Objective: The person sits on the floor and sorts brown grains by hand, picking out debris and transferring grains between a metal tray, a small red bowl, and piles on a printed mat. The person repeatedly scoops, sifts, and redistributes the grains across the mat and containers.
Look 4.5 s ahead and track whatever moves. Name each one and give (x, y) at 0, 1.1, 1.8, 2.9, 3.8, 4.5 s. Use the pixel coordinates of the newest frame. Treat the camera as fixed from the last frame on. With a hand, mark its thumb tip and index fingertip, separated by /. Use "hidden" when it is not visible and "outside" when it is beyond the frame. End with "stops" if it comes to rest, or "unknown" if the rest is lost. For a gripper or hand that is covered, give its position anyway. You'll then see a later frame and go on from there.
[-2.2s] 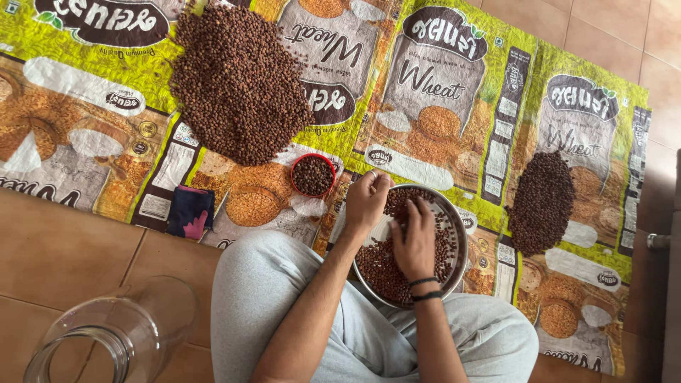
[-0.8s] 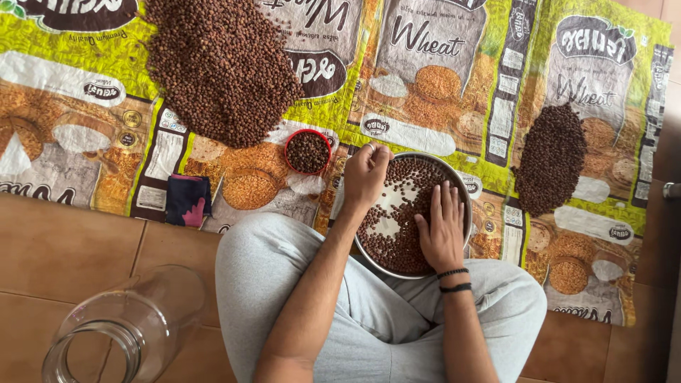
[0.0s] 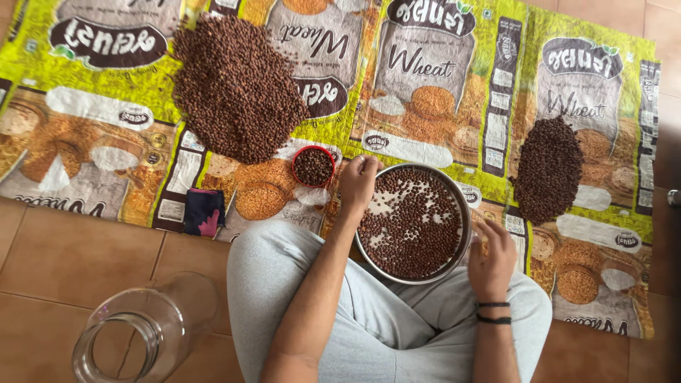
round steel tray: (412, 223) (410, 228) (407, 230) (408, 221) (412, 217) (442, 219)
left hand: (374, 160)/(379, 167) (303, 132)/(312, 137) (354, 211)/(347, 206) (355, 203)/(351, 198) (356, 205)/(351, 198) (381, 211)/(386, 191)
right hand: (475, 238)/(479, 222) (461, 240)/(471, 226) (468, 237)/(467, 236) (471, 227)/(469, 223) (472, 229)/(478, 212) (503, 255)/(514, 234)

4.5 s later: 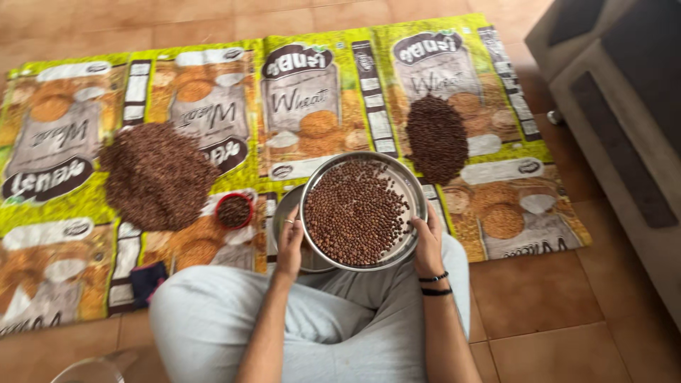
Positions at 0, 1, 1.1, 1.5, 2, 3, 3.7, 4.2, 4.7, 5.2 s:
round steel tray: (363, 211) (500, 151) (502, 146) (501, 128) (498, 114) (474, 100) (496, 114) (391, 167) (293, 204) (293, 203)
round steel mesh sieve: (305, 229) (305, 229) (305, 229) (305, 229) (305, 229) (305, 229) (305, 229) (305, 229) (305, 229) (347, 201)
left hand: (298, 223)/(302, 206) (432, 217)/(436, 210) (431, 216)/(434, 212) (430, 215)/(433, 213) (428, 209)/(429, 200) (450, 152)/(441, 109) (409, 167)/(401, 142) (316, 162)/(326, 159) (231, 204)/(236, 203) (237, 206)/(237, 203)
right hand: (416, 219)/(420, 198) (527, 174)/(554, 156) (527, 170)/(554, 150) (526, 149)/(554, 124) (520, 134)/(548, 105) (512, 119)/(506, 90) (537, 134)/(546, 105) (426, 191)/(441, 171) (365, 210)/(371, 198) (391, 203)/(394, 199)

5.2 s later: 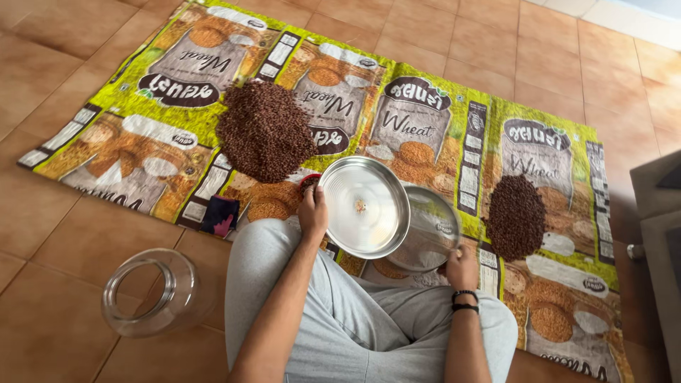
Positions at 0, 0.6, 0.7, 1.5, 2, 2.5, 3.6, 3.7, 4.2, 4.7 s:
round steel tray: (363, 207) (380, 233) (385, 234) (397, 228) stops
round steel mesh sieve: (418, 229) (472, 205) (470, 202) (423, 213) (410, 230) (406, 233) (392, 211) stops
left hand: (319, 188)/(316, 186) (351, 207)/(341, 192) (358, 216)/(342, 199) (360, 206)/(369, 218) (357, 227)/(358, 215) (353, 236)/(353, 231) (332, 156)/(334, 156) (333, 157)/(334, 157) (333, 153)/(331, 151) (331, 160)/(326, 159)
right hand: (453, 249)/(456, 246) (477, 248)/(485, 247) (477, 247)/(483, 246) (453, 246)/(464, 235) (465, 244)/(452, 239) (455, 244)/(452, 236) (443, 226)/(443, 222) (424, 212)/(426, 209) (395, 167)/(396, 164) (393, 165)/(393, 167)

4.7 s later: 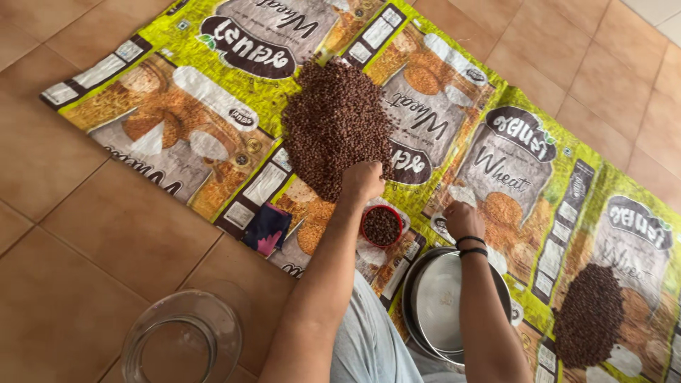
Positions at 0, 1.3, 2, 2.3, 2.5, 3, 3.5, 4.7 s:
left hand: (382, 181)/(376, 178) (376, 200)/(374, 195) (375, 198)/(376, 193) (376, 201)/(374, 193) (377, 202)/(373, 196) (382, 196)/(377, 190) stops
right hand: (447, 210)/(446, 210) (370, 238)/(403, 203) (370, 237)/(405, 205) (369, 236)/(405, 207) (369, 236)/(403, 207) (362, 222)/(376, 198) (361, 216)/(377, 200) (371, 217)/(382, 196)

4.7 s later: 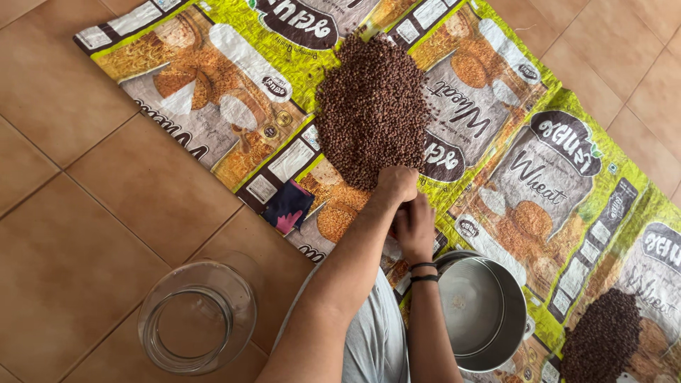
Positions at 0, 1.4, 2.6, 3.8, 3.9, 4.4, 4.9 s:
small red bowl: (405, 220) (410, 217) (407, 220) (531, 237) (544, 246) (548, 248) (559, 249)
left hand: (412, 190)/(408, 184) (409, 191)/(406, 184) (408, 188)/(409, 181) (473, 222)/(478, 214) (472, 217)/(474, 205) (461, 233)/(473, 212) (460, 236)/(477, 215)
right hand: (398, 212)/(413, 192) (383, 222)/(388, 210) (415, 223)/(422, 211) (506, 243)/(558, 238) (523, 252)/(575, 248) (523, 254)/(572, 244) (534, 257)/(576, 239)

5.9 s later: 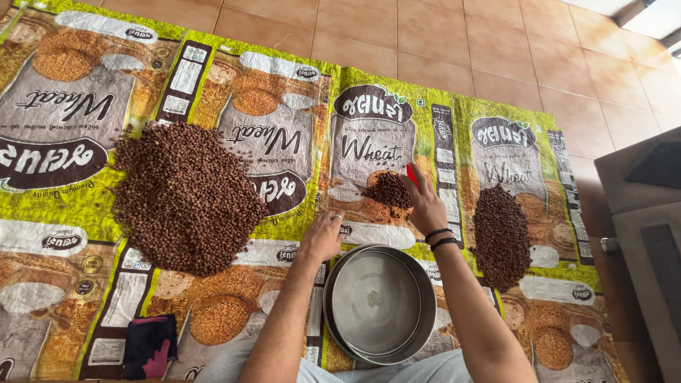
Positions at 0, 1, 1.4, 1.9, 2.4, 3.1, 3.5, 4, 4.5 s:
small red bowl: (413, 181) (419, 184) (442, 191) (444, 233) (443, 227) stops
left hand: (340, 236)/(341, 211) (336, 238)/(337, 217) (336, 237)/(338, 215) (339, 242)/(333, 211) (356, 224)/(336, 180) (366, 168)/(351, 144) (368, 169)/(351, 143) (363, 168)/(347, 143) (360, 167)/(344, 143)
right hand: (422, 200)/(401, 177) (430, 201)/(408, 181) (428, 204)/(452, 181) (420, 242)/(453, 211) (374, 219)/(414, 190) (372, 169)/(385, 146) (410, 156)/(429, 142) (437, 156)/(449, 146) (378, 155)/(383, 136)

